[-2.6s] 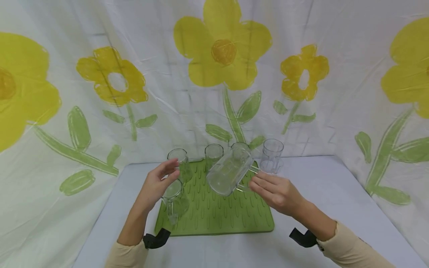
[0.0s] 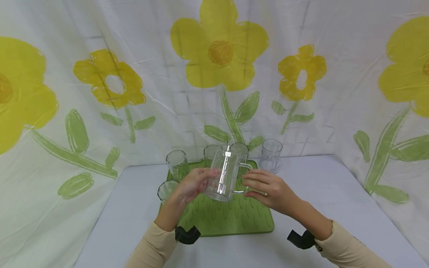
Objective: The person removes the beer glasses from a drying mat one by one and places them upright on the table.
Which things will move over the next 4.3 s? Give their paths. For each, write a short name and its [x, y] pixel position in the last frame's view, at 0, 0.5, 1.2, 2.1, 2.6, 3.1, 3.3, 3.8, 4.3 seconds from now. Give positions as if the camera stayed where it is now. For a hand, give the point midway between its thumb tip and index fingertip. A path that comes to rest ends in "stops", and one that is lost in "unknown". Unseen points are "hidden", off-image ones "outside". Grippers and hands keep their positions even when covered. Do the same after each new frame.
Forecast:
clear beer mug: [223, 176] [224, 176] [224, 180] [227, 183] [229, 184] [231, 185] [232, 185] stops
left hand: [217, 173] [217, 174] [218, 176] [219, 182] [223, 185] [223, 186] [224, 186] stops
right hand: [241, 191] [244, 185] [248, 174] [250, 171] [249, 173] [250, 174] [252, 173] [254, 173] [255, 171]

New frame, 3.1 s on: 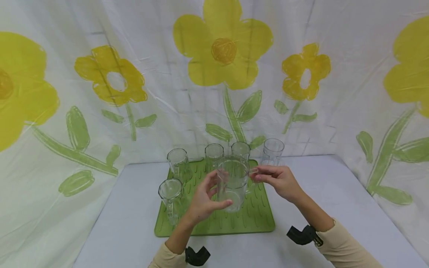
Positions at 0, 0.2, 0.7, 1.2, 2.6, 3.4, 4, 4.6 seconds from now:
clear beer mug: [233, 185] [233, 185] [235, 185] [236, 183] [259, 152] [280, 144] [297, 134] [305, 138]
left hand: [225, 185] [226, 185] [228, 185] [228, 184] [210, 183] [176, 182] [157, 192] [156, 207]
right hand: [252, 174] [254, 173] [256, 173] [257, 171] [283, 151] [302, 143] [316, 140] [323, 144]

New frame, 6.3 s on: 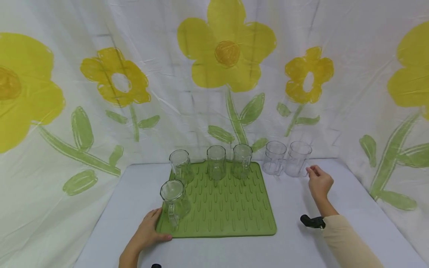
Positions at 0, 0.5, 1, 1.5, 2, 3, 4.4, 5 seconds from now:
right hand: [306, 168] [305, 169] [305, 175] [259, 183] [217, 195] [171, 219] [182, 212] [189, 207]

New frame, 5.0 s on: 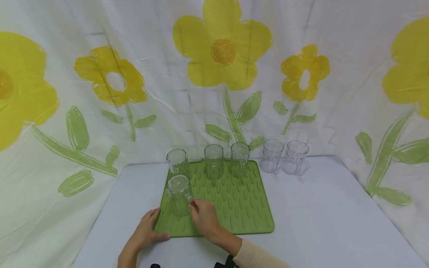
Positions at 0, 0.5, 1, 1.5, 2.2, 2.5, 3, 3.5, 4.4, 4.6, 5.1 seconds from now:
clear beer mug: [180, 195] [180, 198] [184, 198] [195, 193] [219, 177] [231, 176] [234, 176] [234, 173] [233, 166] stops
right hand: [186, 207] [190, 204] [198, 201] [209, 194] [237, 179] [247, 179] [251, 179] [250, 176] [253, 174] stops

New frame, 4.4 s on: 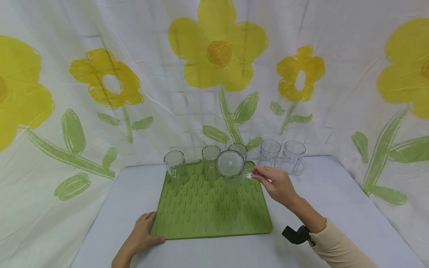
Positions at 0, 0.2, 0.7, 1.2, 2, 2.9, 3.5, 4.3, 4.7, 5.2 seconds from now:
clear beer mug: [231, 167] [230, 165] [228, 168] [227, 170] [226, 170] [224, 175] [223, 176] [223, 176] [224, 182] [229, 187]
left hand: [158, 226] [158, 221] [166, 203] [177, 189] [201, 170] [215, 171] [216, 171] [218, 178] [220, 181] [225, 190]
right hand: [250, 175] [250, 174] [250, 176] [250, 178] [247, 181] [245, 186] [243, 186] [244, 185] [249, 177] [252, 172]

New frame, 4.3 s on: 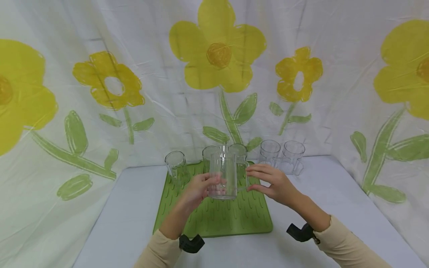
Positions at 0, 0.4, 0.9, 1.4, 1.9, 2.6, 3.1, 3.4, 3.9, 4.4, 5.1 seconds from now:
clear beer mug: [223, 175] [224, 181] [230, 186] [234, 192] [235, 193] [236, 195] [237, 194] [239, 192] [245, 174] [255, 157] [277, 144]
left hand: [219, 178] [221, 181] [225, 190] [229, 196] [228, 198] [230, 202] [231, 200] [231, 199] [225, 197] [212, 195] [192, 205]
right hand: [244, 184] [249, 176] [251, 172] [251, 176] [252, 181] [253, 183] [254, 183] [258, 179] [264, 167] [276, 155] [300, 144]

